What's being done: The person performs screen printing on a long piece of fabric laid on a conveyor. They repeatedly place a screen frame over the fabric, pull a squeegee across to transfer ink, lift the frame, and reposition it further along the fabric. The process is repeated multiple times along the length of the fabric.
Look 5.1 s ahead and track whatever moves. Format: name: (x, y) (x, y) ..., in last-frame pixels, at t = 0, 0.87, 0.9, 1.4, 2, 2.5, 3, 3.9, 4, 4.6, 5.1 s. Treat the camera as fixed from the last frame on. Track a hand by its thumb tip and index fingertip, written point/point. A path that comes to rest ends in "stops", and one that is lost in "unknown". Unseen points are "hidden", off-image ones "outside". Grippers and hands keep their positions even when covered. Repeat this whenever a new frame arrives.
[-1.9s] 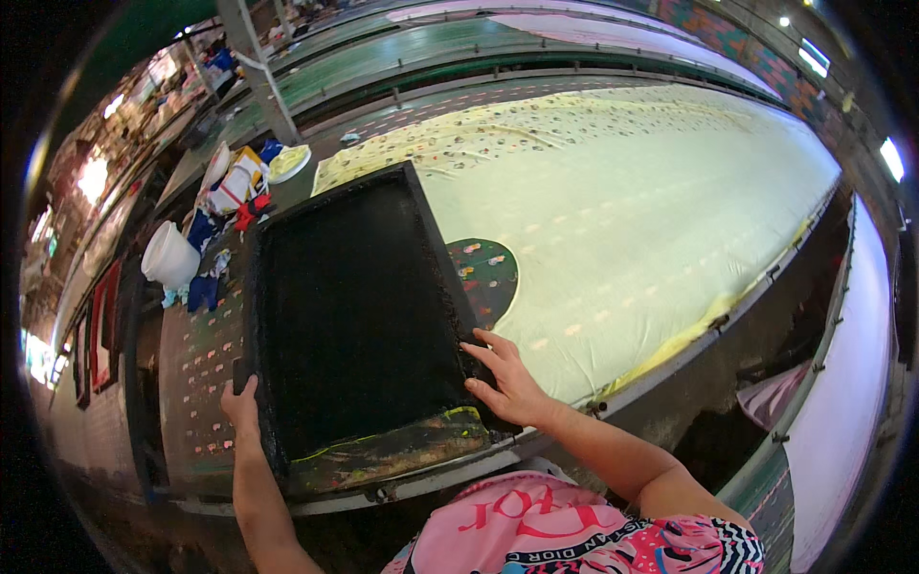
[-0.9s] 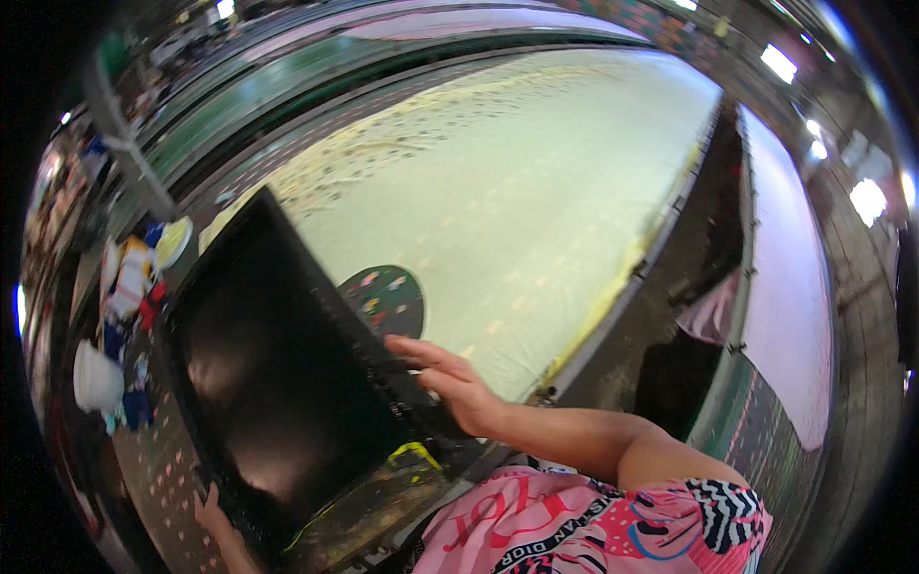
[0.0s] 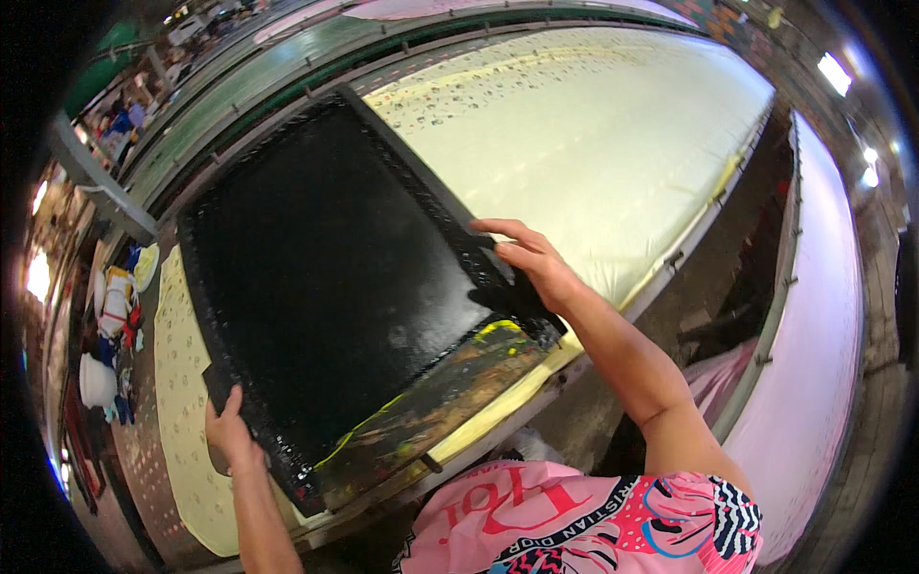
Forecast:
black screen printing frame: (345, 287) (426, 244) (426, 243) (430, 248) (436, 250) (431, 255) (427, 255) (415, 251) (415, 251) (432, 261) (439, 257)
paint-stained wooden squeegee: (428, 409) (539, 360) (539, 358) (530, 351) (524, 331) (509, 344) (407, 220) (373, 150) (377, 155) (472, 267) (530, 353)
left hand: (234, 389)/(225, 382) (347, 350)/(325, 343) (347, 348)/(326, 341) (351, 342)/(333, 337) (338, 330)/(320, 333) (316, 344)/(316, 335) (321, 354)/(315, 347) (319, 367)/(314, 365) (318, 366)/(313, 363) (326, 339)/(313, 337) (343, 335)/(309, 338)
right hand: (495, 247)/(472, 227) (611, 215)/(583, 203) (611, 214)/(582, 203) (577, 342)/(552, 320) (543, 331)/(514, 330) (527, 349)/(491, 338) (410, 223)/(397, 222) (379, 149)/(366, 152) (383, 152)/(370, 156) (483, 265)/(461, 266) (531, 377)/(516, 349)

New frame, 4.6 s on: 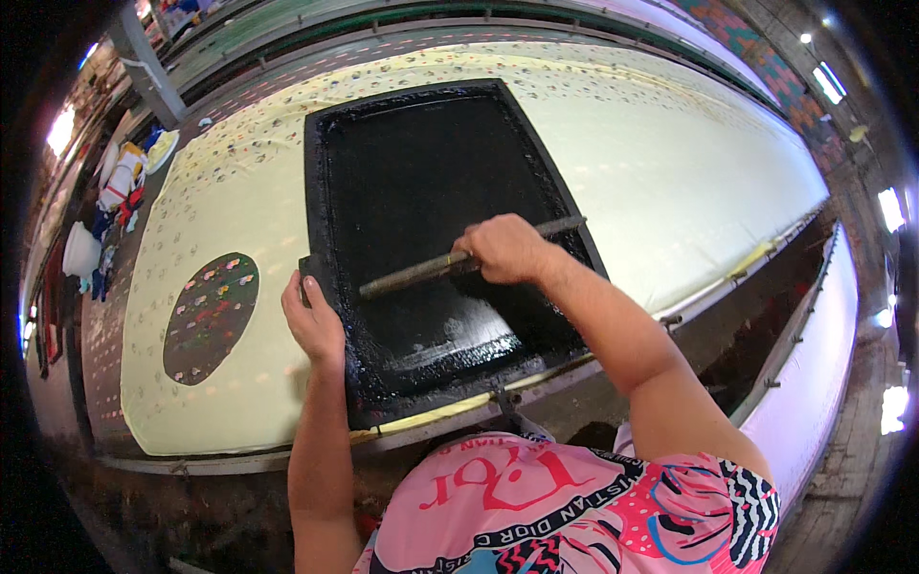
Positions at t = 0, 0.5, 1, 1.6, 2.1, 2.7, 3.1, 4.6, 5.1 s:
black screen printing frame: (438, 237) (447, 235) (454, 218) (449, 218) (465, 208) (604, 177) (656, 169) (663, 186) (671, 186)
paint-stained wooden squeegee: (474, 258) (499, 364) (496, 363) (503, 370) (498, 366) (653, 280) (708, 267) (727, 257) (726, 262)
left hand: (308, 280)/(297, 272) (326, 280)/(293, 272) (307, 291)/(295, 300) (315, 296)/(308, 298) (296, 295)/(293, 295) (488, 201)/(469, 202) (607, 201)/(596, 200) (632, 206)/(615, 206) (641, 194)/(618, 191)
right hand: (486, 260)/(464, 254) (491, 387)/(487, 355) (588, 311)/(586, 282) (598, 269)/(593, 247) (616, 242)/(595, 222) (711, 196)/(695, 178) (733, 202)/(722, 190) (730, 265)/(724, 254) (733, 264)/(722, 257)

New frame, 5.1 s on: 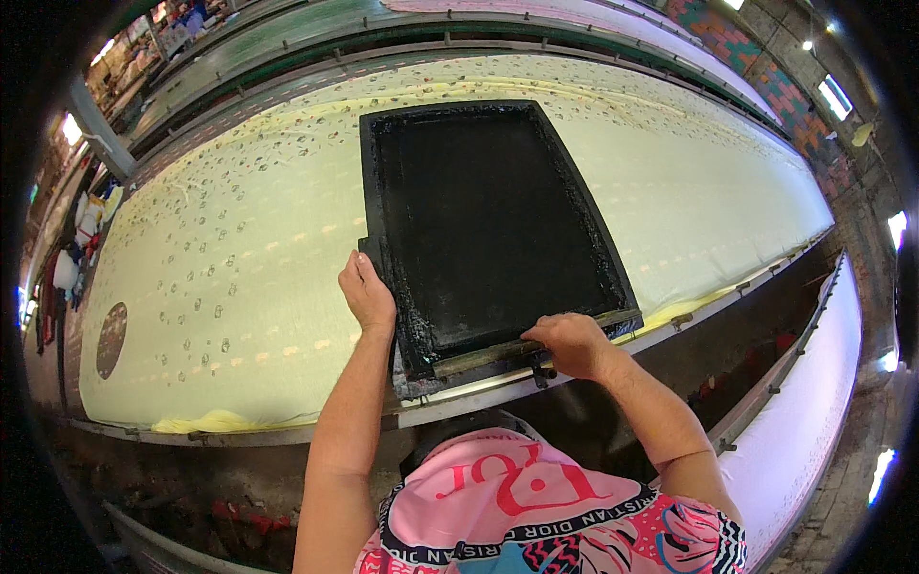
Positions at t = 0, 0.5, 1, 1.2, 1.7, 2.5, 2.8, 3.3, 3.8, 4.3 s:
black screen printing frame: (485, 230) (482, 225) (476, 225) (475, 218) (473, 217) (480, 230) (489, 233) (478, 227) (497, 218) (502, 216)
paint-stained wooden squeegee: (534, 346) (502, 287) (459, 159) (451, 133) (463, 123) (520, 273) (535, 334) (545, 345) (521, 355) (538, 353)
left hand: (362, 256)/(355, 252) (355, 262)/(355, 255) (349, 278)/(342, 270) (350, 280)/(340, 272) (352, 283)/(341, 276) (364, 259)/(349, 257) (380, 260)/(348, 253) (369, 270)/(347, 274) (354, 275)/(339, 283) (365, 277)/(354, 279)
right hand: (551, 349)/(529, 339) (512, 292)/(491, 279) (462, 165)/(450, 157) (455, 140)/(440, 132) (471, 123)/(456, 118) (526, 274)/(508, 270) (535, 342)/(524, 328) (577, 319)/(572, 298) (594, 269)/(596, 240) (610, 262)/(612, 243)

